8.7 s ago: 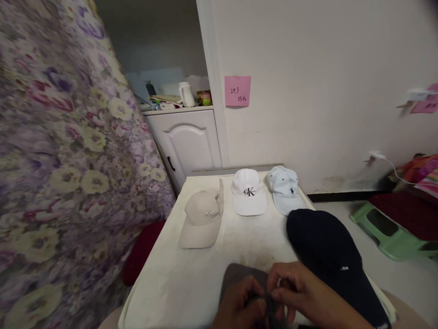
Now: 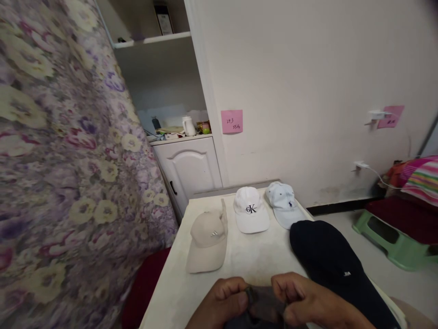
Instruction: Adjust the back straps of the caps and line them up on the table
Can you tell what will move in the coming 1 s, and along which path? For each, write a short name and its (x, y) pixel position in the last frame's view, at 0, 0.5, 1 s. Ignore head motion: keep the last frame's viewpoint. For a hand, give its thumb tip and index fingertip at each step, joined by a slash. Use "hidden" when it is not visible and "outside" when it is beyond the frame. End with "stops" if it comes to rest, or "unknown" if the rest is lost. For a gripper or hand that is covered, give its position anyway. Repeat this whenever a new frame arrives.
right hand: outside/(285, 309) (294, 312)/(272, 300) unknown

